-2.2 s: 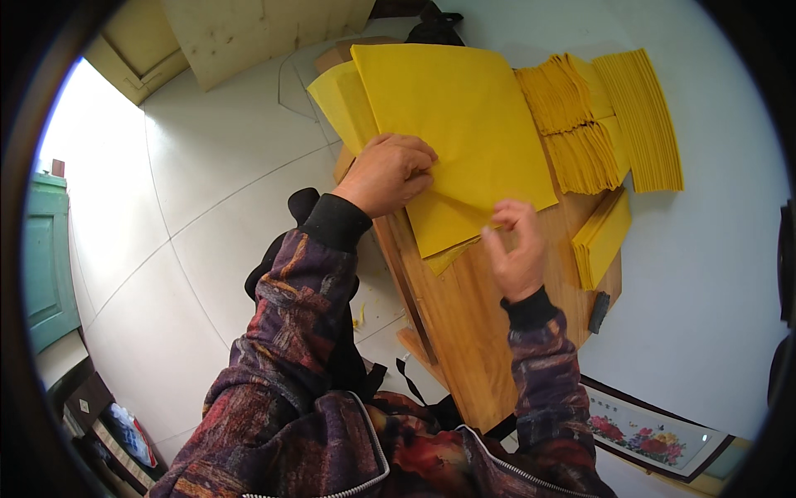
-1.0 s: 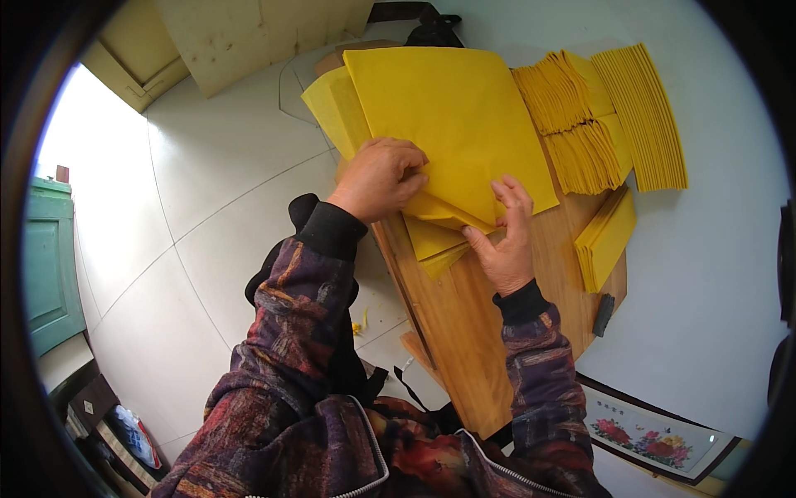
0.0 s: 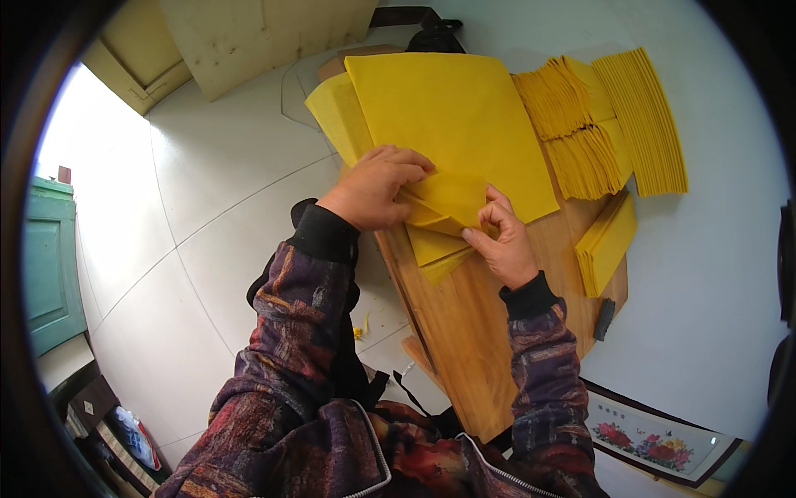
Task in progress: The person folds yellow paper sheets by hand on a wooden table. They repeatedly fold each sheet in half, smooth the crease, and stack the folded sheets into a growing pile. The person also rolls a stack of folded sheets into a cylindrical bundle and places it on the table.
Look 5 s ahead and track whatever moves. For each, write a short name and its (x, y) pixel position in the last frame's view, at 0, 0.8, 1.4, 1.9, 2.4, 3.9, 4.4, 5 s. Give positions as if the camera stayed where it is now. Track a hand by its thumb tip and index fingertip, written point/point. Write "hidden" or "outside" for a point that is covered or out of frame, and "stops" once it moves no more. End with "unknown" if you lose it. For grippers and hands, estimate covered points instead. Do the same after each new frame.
left hand: (407, 200)/(418, 182) (411, 187)/(417, 176) (420, 181)/(414, 174) (411, 183)/(417, 174) (408, 189)/(417, 176) (418, 181)/(418, 169) (415, 185)/(417, 175) (383, 175)/(384, 165)
right hand: (462, 234)/(473, 220) (461, 236)/(470, 232) (464, 232)/(487, 196) (459, 236)/(466, 233) (459, 231)/(468, 213) (463, 235)/(476, 206) (458, 235)/(465, 232) (578, 299)/(585, 295)

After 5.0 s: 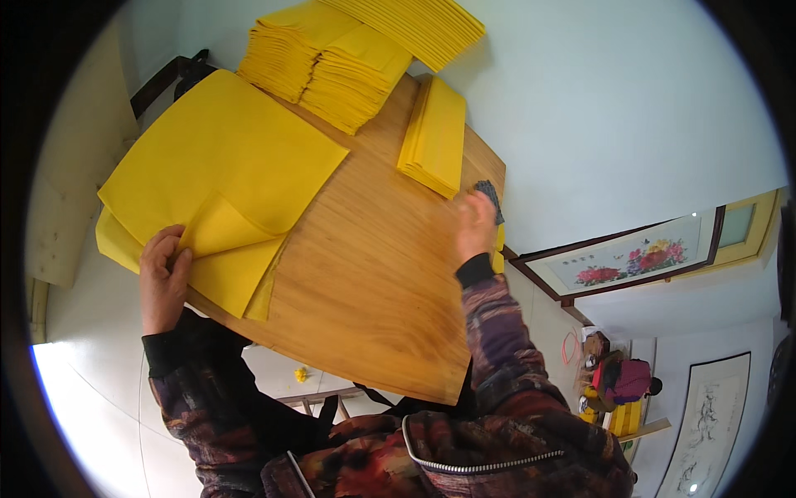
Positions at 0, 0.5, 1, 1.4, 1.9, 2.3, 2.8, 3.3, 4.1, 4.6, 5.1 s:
large yellow paper sheets: (224, 181) (214, 189) (201, 193) stops
left hand: (183, 257)/(179, 247) (192, 246)/(187, 238) (197, 241)/(190, 229) (200, 243)/(197, 230) (197, 263)/(199, 238) (198, 234)/(192, 240) (197, 247)/(192, 242) (195, 255)/(194, 235) (195, 254)/(193, 241) (198, 237)/(190, 236) (199, 239)/(193, 241)
right hand: (453, 207)/(459, 198) (496, 208)/(506, 207) (295, 277)/(275, 263) (280, 259)/(271, 254) (278, 251)/(273, 238) (273, 250)/(260, 212) (272, 259)/(276, 249) (270, 253)/(266, 232) (275, 252)/(282, 238) (272, 249)/(263, 213) (271, 258)/(275, 248)

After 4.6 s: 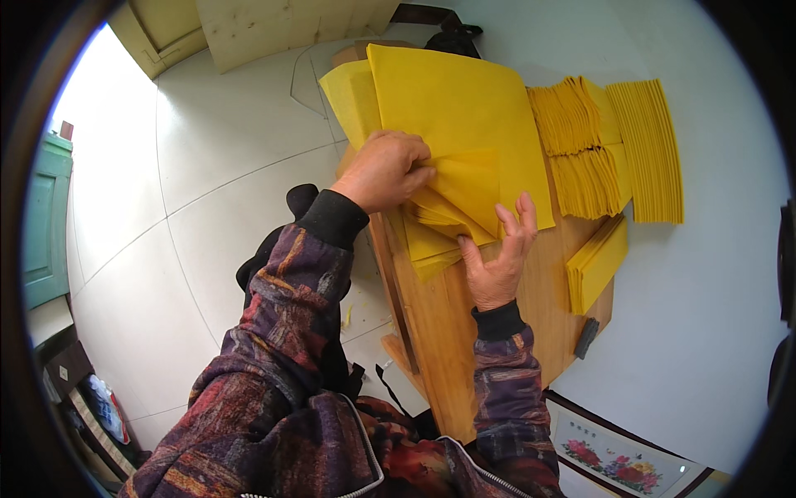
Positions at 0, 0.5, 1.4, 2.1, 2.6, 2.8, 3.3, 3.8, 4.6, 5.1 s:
left hand: (425, 172)/(417, 165) (426, 175)/(417, 170) (428, 169)/(413, 167) (407, 175)/(420, 162) (429, 172)/(413, 167) (430, 171)/(414, 171) (408, 173)/(420, 164) (401, 181)/(422, 163) (410, 181)/(420, 165) (409, 183)/(419, 164)
right hand: (466, 236)/(494, 212) (455, 239)/(467, 237) (458, 234)/(495, 208) (460, 234)/(474, 236) (462, 238)/(496, 207) (461, 238)/(477, 221) (457, 237)/(472, 234) stops

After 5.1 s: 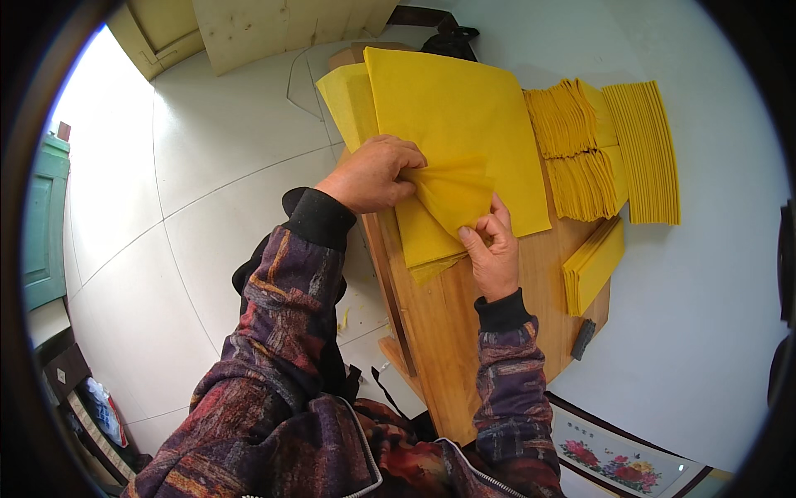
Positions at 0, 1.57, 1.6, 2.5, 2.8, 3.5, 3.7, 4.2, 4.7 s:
large yellow paper sheets: (454, 149) (450, 149) (450, 149) (450, 147) (449, 147) (467, 153) (472, 166) (461, 156) (457, 157)
left hand: (407, 188)/(417, 169) (425, 174)/(410, 167) (425, 174)/(410, 167) (419, 179)/(414, 165) (421, 177)/(413, 164) (413, 173)/(404, 162) (409, 174)/(401, 166) (422, 173)/(405, 168) (428, 180)/(417, 171)
right hand: (460, 227)/(471, 235) (448, 253)/(450, 237) (448, 252)/(450, 237) (481, 212)/(478, 219) (471, 241)/(479, 232) (501, 276)/(505, 277) (561, 328)/(563, 330) (583, 345)/(581, 350) (470, 283)/(476, 261)

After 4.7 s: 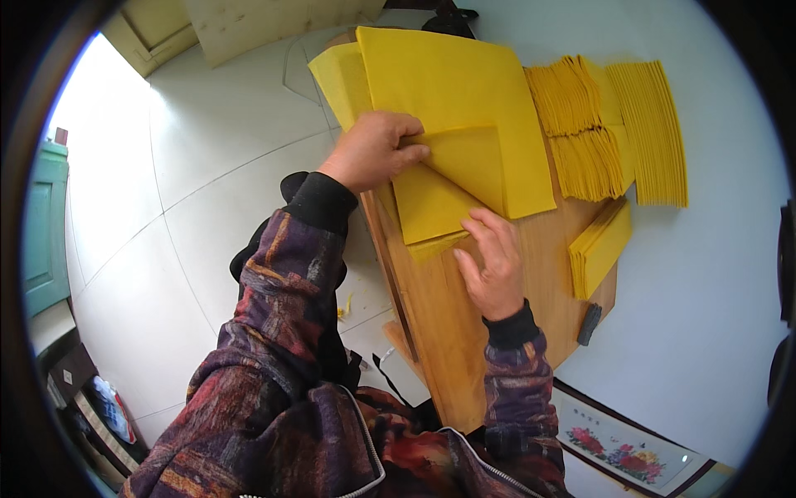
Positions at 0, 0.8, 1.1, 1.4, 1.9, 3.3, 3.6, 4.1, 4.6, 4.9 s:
right hand: (468, 255)/(473, 231) (459, 229)/(460, 223) (461, 231)/(462, 225) (461, 230)/(462, 225) (471, 213)/(472, 210) (443, 232)/(441, 213) (448, 228)/(443, 217) (455, 224)/(457, 220) (479, 200)/(481, 204) (485, 210)/(492, 203)

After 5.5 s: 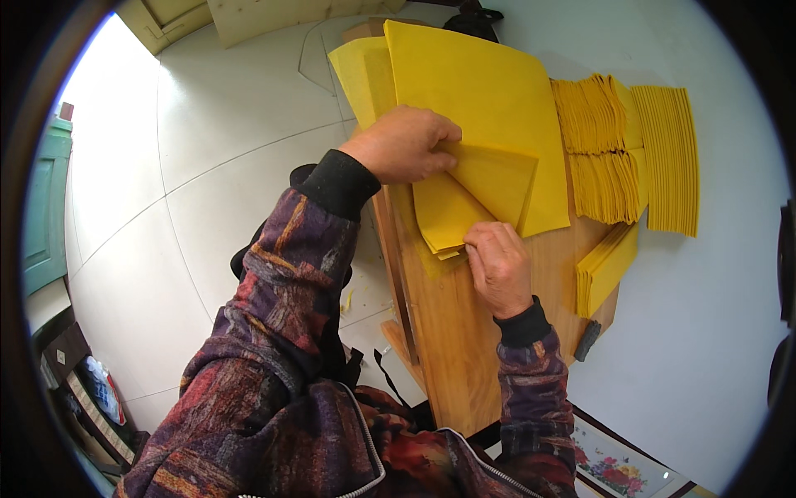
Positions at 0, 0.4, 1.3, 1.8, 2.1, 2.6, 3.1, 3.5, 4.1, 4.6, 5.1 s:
right hand: (472, 245)/(473, 240) (478, 245)/(479, 241) (472, 238)/(474, 232) (470, 236)/(478, 233) (480, 230)/(494, 233) (511, 204)/(517, 210) (519, 197)/(522, 202) (463, 256)/(467, 240) (461, 255)/(464, 240) (441, 257)/(443, 245) (446, 247)/(452, 244)

